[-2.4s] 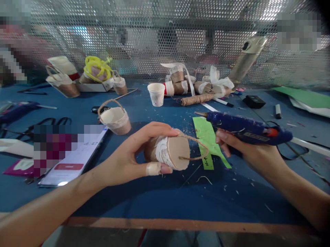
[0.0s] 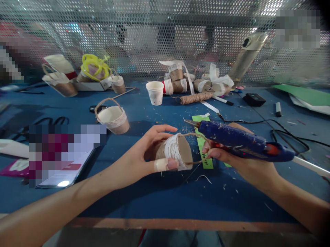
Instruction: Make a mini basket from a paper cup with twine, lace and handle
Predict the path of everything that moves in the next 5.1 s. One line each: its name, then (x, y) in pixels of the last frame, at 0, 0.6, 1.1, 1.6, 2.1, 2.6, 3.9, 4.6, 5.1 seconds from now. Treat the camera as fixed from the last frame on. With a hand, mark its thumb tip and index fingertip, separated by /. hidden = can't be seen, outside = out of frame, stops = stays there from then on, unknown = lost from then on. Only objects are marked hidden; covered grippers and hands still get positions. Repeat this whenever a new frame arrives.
twine-wrapped paper cup basket with lace and handle: (174, 152) (174, 153) (175, 150) (173, 147) (173, 145) (172, 145) (168, 143) (168, 148) (169, 150)
blue hot glue gun: (241, 143) (242, 142) (244, 141) (244, 138) (245, 139) (252, 138) (245, 131) (232, 157) (231, 161)
left hand: (174, 166)/(176, 133) (173, 148)/(179, 138) (175, 161)/(178, 135) (174, 166)/(178, 137) (171, 157)/(176, 136) (170, 147)/(175, 139) (159, 132)/(173, 134) (157, 128)/(171, 130) (158, 129)/(173, 131)
right hand: (206, 151)/(214, 145) (207, 148)/(214, 143) (211, 146)/(216, 142) (213, 145)/(216, 142) (214, 144)/(217, 142) (217, 142)/(218, 144) (218, 138)/(225, 138) (213, 161)/(231, 161) (212, 163)/(230, 163)

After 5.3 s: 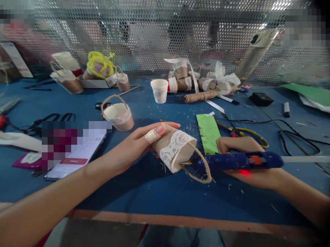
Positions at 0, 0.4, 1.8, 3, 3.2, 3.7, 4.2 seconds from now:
twine-wrapped paper cup basket with lace and handle: (174, 148) (173, 146) (172, 142) (176, 137) (177, 137) (178, 137) (174, 143)
blue hot glue gun: (238, 161) (242, 160) (239, 159) (250, 136) (255, 136) (256, 137) (253, 153)
left hand: (163, 126)/(178, 129) (162, 123)/(178, 126) (161, 121)/(175, 123) (161, 125)/(172, 123) (163, 126)/(173, 123) (162, 126)/(173, 123) (157, 122)/(169, 121)
right hand: (218, 162)/(238, 163) (220, 159)/(240, 162) (218, 161)/(232, 161) (213, 149)/(218, 139) (214, 150)/(221, 140) (219, 150)/(225, 136) (224, 155)/(237, 156)

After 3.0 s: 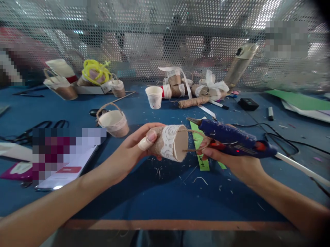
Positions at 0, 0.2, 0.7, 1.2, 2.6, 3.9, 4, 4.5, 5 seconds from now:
twine-wrapped paper cup basket with lace and handle: (169, 143) (170, 142) (171, 142) (167, 148) (170, 157) stops
blue hot glue gun: (234, 140) (238, 140) (238, 141) (237, 155) (229, 167) (225, 170) (226, 170) (225, 172) (223, 172)
left hand: (155, 132)/(166, 129) (157, 133)/(167, 129) (156, 133)/(166, 129) (151, 130)/(163, 128) (164, 140)/(173, 137) (167, 142)/(174, 138) (166, 141)/(173, 138) (168, 141)/(174, 139) (169, 142)/(175, 141)
right hand: (203, 153)/(208, 143) (203, 154)/(210, 144) (208, 153)/(213, 140) (213, 158)/(225, 158) (219, 168)/(225, 165) (223, 169)/(228, 164) (222, 169)/(228, 165) (221, 173)/(224, 168) (219, 173)/(219, 169)

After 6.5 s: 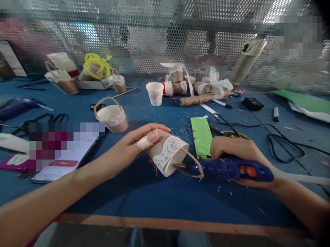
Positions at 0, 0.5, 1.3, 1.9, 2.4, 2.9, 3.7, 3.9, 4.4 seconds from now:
twine-wrapped paper cup basket with lace and handle: (168, 152) (169, 156) (169, 153) (169, 159) (172, 162) (166, 149) (161, 142) stops
blue hot glue gun: (229, 170) (227, 172) (232, 166) (230, 171) (229, 172) (245, 151) (243, 172) (240, 172) (239, 174)
left hand: (160, 133)/(169, 132) (163, 136)/(171, 136) (160, 133)/(169, 134) (164, 138)/(171, 140) (166, 145)/(173, 145) (151, 146)/(160, 134) (150, 142)/(153, 126) (150, 143)/(154, 126) (152, 144)/(156, 127)
right hand: (223, 173)/(222, 167) (223, 180)/(223, 170) (216, 172)/(226, 166) (223, 178)/(224, 168) (224, 181)/(223, 171) (222, 154)/(232, 156) (224, 151)/(232, 161) (228, 147)/(239, 162) (229, 148)/(240, 165)

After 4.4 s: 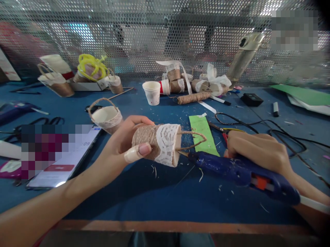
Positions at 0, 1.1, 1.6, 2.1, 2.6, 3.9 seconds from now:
twine-wrapped paper cup basket with lace and handle: (159, 144) (154, 131) stops
blue hot glue gun: (239, 173) (229, 139) (224, 141) (226, 146) (220, 138) hidden
left hand: (148, 146)/(152, 127) (146, 127)/(148, 122) (146, 127)/(148, 122) (144, 126)/(148, 122) stops
right hand: (229, 146)/(240, 163) (286, 120)/(230, 118) (255, 123)/(219, 120) (266, 121)/(220, 122) (230, 124)/(218, 124) unknown

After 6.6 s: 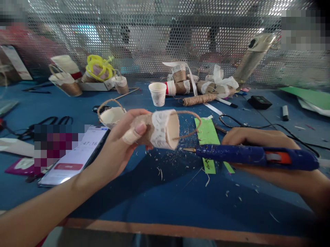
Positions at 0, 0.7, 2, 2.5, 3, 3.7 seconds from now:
twine-wrapped paper cup basket with lace and handle: (160, 130) (165, 145) (172, 150) stops
blue hot glue gun: (255, 156) (216, 143) (220, 140) stops
left hand: (143, 123)/(150, 117) (147, 137)/(160, 127) (158, 146)/(165, 131) stops
right hand: (229, 162)/(232, 158) (225, 148)/(214, 138) (205, 168)/(208, 168) (207, 165)/(210, 167) (206, 169)/(209, 171) (209, 164)/(207, 167)

